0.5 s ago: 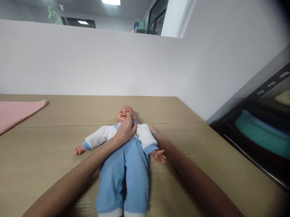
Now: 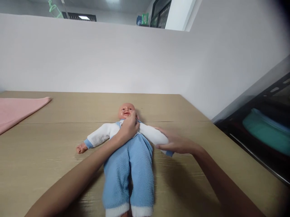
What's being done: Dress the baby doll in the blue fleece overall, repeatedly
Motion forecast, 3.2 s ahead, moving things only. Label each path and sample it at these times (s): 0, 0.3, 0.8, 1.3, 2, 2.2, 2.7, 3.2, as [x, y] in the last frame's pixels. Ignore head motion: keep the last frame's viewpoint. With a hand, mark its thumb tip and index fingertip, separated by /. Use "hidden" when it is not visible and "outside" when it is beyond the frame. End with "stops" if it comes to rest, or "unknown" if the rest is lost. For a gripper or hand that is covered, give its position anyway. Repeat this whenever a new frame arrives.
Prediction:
baby doll in white outfit: [128, 141] [129, 143] [129, 142] [130, 142] [130, 143] [129, 143] [129, 143] [120, 140]
blue fleece overall: [129, 158] [129, 159] [129, 159] [131, 158] [131, 160] [131, 161] [129, 161] [120, 162]
left hand: [135, 123]/[138, 119] [141, 122]/[141, 119] [111, 138]/[112, 136] [108, 135]/[106, 141] [120, 135]/[122, 132] [149, 141]/[149, 129] [143, 124]/[141, 117] [120, 110]/[118, 110]
right hand: [156, 146]/[148, 128] [162, 136]/[160, 127] [149, 142]/[148, 140] [145, 139]/[146, 137] [159, 140]/[160, 129] [162, 138]/[163, 130] [151, 146]/[151, 134] [132, 133]/[127, 133]

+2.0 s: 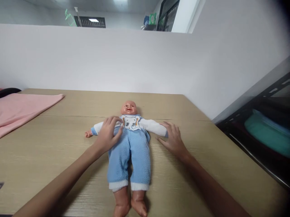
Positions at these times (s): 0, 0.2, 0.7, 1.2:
baby doll in white outfit: [130, 135] [129, 135] [129, 135] [121, 131]
blue fleece overall: [130, 148] [130, 149] [128, 149] [121, 148]
left hand: [122, 127]/[123, 124] [146, 133]/[147, 123] [142, 119]/[141, 113] [122, 106]/[121, 106]
right hand: [157, 135]/[159, 125] [160, 133]/[162, 126] [149, 138]/[150, 128] [132, 125]/[128, 126]

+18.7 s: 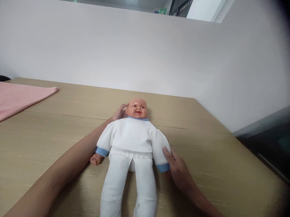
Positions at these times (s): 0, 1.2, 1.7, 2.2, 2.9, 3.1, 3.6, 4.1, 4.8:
left hand: [130, 104]/[138, 112] [133, 106]/[140, 109] [134, 106]/[142, 111] [135, 105]/[142, 111] [133, 105]/[141, 112] [128, 105]/[132, 107] [99, 188]/[108, 164] outside outside
right hand: [163, 146]/[159, 153] [162, 147]/[162, 159] unknown

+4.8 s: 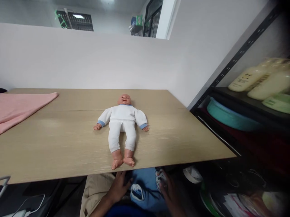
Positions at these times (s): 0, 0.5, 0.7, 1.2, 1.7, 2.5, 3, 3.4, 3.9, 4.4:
blue fleece overall: [146, 188] [146, 194] [150, 196] [129, 194] [131, 187] [125, 164] [127, 138] [123, 137] [122, 141] [125, 150]
left hand: [133, 179]/[131, 167] [151, 210]/[154, 199] outside/[153, 174] [140, 181]/[135, 165] [123, 197]/[132, 165] [121, 159]/[123, 151] [118, 130]/[122, 125] [116, 132]/[123, 127] [111, 138]/[115, 142] [115, 141]/[113, 138]
right hand: [160, 182]/[159, 173] [156, 188]/[153, 187] [153, 203]/[145, 193] [144, 195]/[146, 183] unknown

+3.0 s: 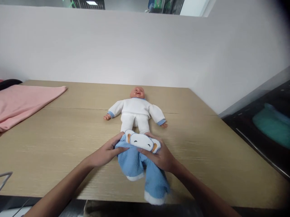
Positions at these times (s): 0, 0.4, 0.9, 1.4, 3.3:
blue fleece overall: [140, 160] [137, 165] [134, 172] [137, 174] [145, 163]
left hand: [129, 147]/[133, 136] [127, 159]/[137, 145] [118, 167]/[124, 166] [124, 159]/[122, 152] [142, 156]/[144, 144]
right hand: [137, 149]/[137, 143] [134, 178]/[133, 165] [134, 177]/[122, 167] [131, 155]/[128, 156] [147, 151]/[145, 146]

